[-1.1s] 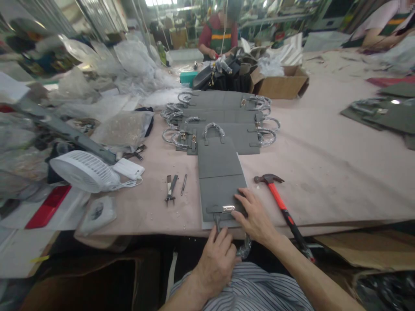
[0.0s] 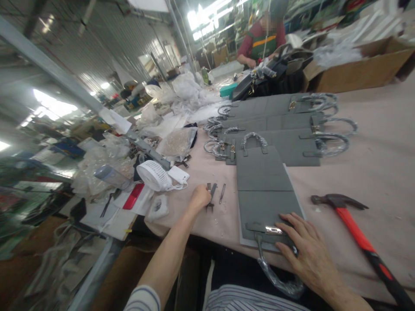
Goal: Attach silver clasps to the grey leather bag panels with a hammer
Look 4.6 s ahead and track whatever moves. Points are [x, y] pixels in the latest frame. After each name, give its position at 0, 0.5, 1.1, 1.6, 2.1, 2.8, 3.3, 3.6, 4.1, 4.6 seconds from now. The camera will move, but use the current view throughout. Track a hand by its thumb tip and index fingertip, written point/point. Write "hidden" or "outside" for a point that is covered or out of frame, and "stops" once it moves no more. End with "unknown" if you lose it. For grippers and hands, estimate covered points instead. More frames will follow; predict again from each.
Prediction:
two-pronged metal punch: [209, 194] [213, 195] [204, 200] [213, 213] [217, 214] [230, 218] [238, 223] [233, 215] [233, 217] [239, 217]
left hand: [210, 192]/[209, 194] [217, 195]/[211, 195] [208, 197]/[205, 200] [219, 216]/[216, 211] [224, 215]/[223, 213] [239, 221]/[238, 219] [246, 226]/[247, 224] [245, 221]/[245, 221] [244, 223]/[245, 221] [247, 223]/[249, 222]

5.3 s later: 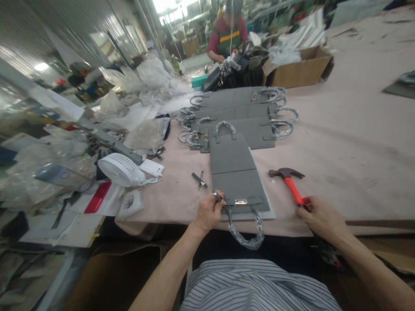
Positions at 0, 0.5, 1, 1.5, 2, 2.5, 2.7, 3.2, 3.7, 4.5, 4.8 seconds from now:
claw hammer with red and black handle: [302, 203] [297, 196] [265, 213] [306, 197] [303, 205] stops
two-pronged metal punch: [218, 197] [221, 196] [221, 199] [221, 196] [220, 203] [223, 189] [238, 190] [242, 191] [241, 189] [235, 185] [234, 184]
left hand: [222, 201]/[223, 200] [223, 202]/[225, 201] [223, 202]/[225, 203] [223, 202]/[225, 200] [223, 204]/[224, 201] [237, 191]/[234, 190] [250, 194]/[247, 191] [253, 196]/[252, 193] [251, 194]/[250, 192] [247, 189]/[243, 189] [245, 187]/[243, 188]
right hand: [298, 207]/[303, 208] [278, 202]/[284, 209] [269, 214]/[283, 224] [302, 197]/[304, 206] [248, 211]/[249, 195] [269, 206]/[268, 198] [268, 206]/[267, 198] [269, 208]/[266, 197] [268, 206]/[267, 199] [262, 202]/[264, 200] [258, 202]/[259, 210]

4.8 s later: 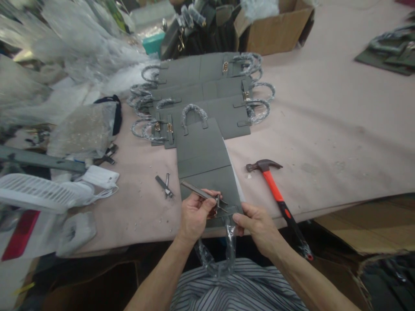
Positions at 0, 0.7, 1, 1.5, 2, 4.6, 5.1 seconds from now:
grey leather bag panel with handles: [205, 172] [200, 171] [199, 171] [198, 170] [203, 175] [181, 158] [181, 158]
two-pronged metal punch: [202, 194] [197, 191] [195, 192] [198, 192] [214, 200] hidden hidden
left hand: [215, 197]/[214, 196] [211, 196]/[211, 194] [211, 196]/[211, 195] [214, 198]/[213, 196] [222, 205]/[224, 201] unknown
right hand: [232, 214]/[234, 221] [229, 211]/[228, 215] [228, 211]/[224, 213] [228, 210]/[226, 214] [244, 223]/[235, 221] unknown

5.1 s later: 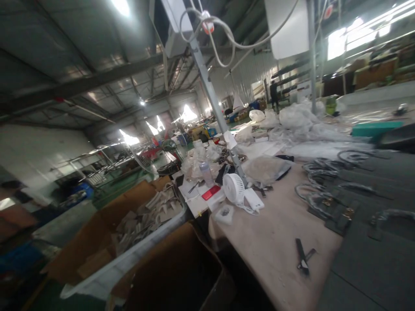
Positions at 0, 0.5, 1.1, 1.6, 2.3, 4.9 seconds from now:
grey leather bag panel with handles: [383, 272] [383, 272] [383, 272] outside outside outside
flat dark metal chisel punch: [302, 257] [302, 257] [302, 257] [302, 257] [302, 257] outside

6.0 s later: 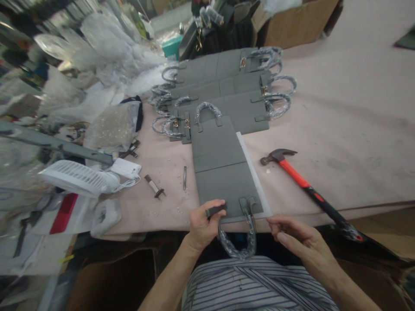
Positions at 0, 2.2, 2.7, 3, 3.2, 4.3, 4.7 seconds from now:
claw hammer with red and black handle: [305, 185] [282, 238] [298, 190] [294, 192] stops
flat dark metal chisel punch: [216, 210] [222, 208] [222, 205] [223, 206] [224, 210] [219, 204] [220, 203]
right hand: [276, 231]/[269, 224] [291, 246]/[305, 253] [281, 184]/[286, 192] [249, 197]/[253, 175] [241, 206]/[238, 187] stops

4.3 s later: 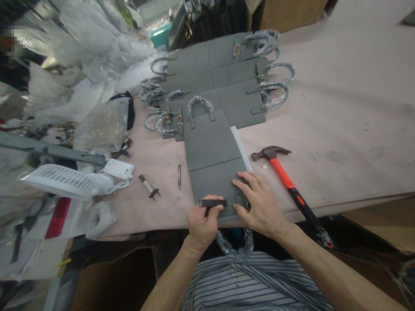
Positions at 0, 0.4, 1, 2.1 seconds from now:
flat dark metal chisel punch: [213, 203] [214, 203] [217, 203] [222, 202]
left hand: [218, 204]/[219, 200] [219, 203]/[221, 200] [222, 205]/[224, 201] [225, 204]/[229, 202]
right hand: [237, 203]/[233, 182] [238, 203]/[233, 183] [237, 203]/[234, 183] [290, 199]/[290, 194]

